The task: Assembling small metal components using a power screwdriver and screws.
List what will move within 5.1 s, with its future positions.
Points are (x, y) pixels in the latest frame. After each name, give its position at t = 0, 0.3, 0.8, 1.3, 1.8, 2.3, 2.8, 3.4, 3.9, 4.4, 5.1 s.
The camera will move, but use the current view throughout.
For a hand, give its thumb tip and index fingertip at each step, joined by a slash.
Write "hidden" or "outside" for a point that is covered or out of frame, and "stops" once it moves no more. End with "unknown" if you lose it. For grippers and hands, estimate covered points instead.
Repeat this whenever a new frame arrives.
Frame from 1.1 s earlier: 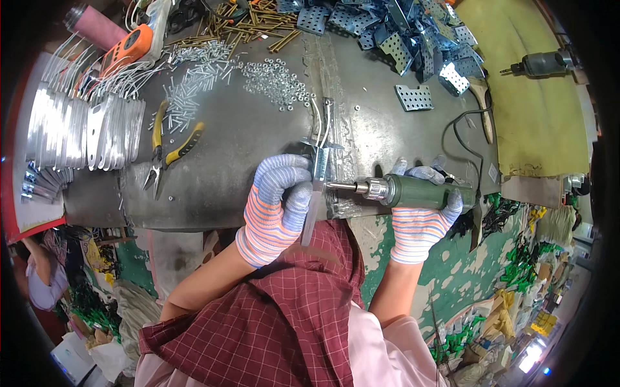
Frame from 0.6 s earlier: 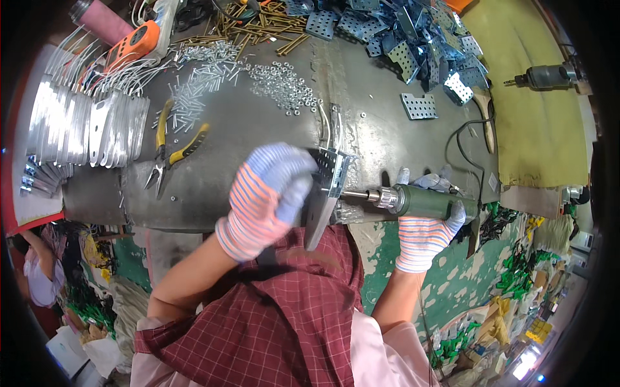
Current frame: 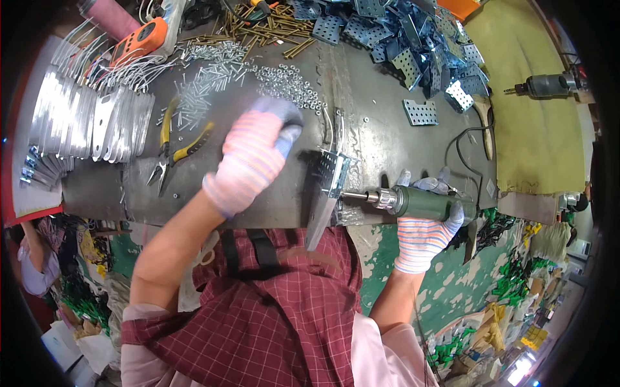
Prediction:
metal plate and bracket assembly with white wires: (327, 192) (329, 193) (326, 192) (324, 191) (308, 188) (308, 187) (332, 186) (331, 183) (328, 186) stops
left hand: (291, 132)/(292, 125) (301, 187)/(311, 176) (305, 188)/(316, 179) (310, 193)/(307, 188) (305, 217)/(288, 183) (305, 224)/(289, 185) (290, 200)/(307, 192) (288, 119)/(292, 109) (298, 188)/(305, 178) (303, 193)/(316, 184) (304, 195)/(312, 189)
right hand: (462, 207)/(445, 168) (462, 205)/(446, 172) (460, 206)/(448, 188) (462, 219)/(457, 182) (460, 206)/(445, 182) (465, 207)/(452, 170) (466, 216)/(452, 189) (468, 213)/(449, 171) (467, 209)/(450, 177) (464, 211)/(455, 175) (461, 211)/(448, 174)

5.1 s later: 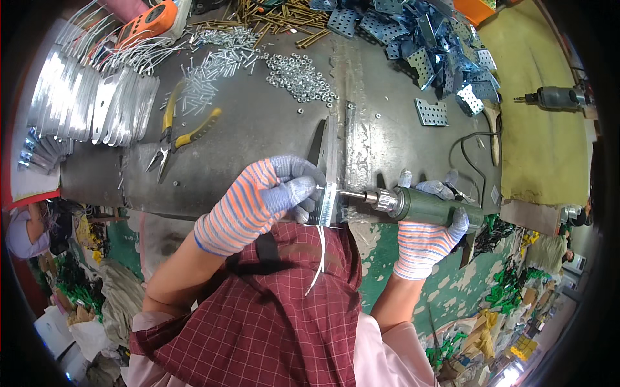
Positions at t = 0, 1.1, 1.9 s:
left hand: (311, 189)/(320, 183) (269, 154)/(265, 153) (295, 117)/(297, 106)

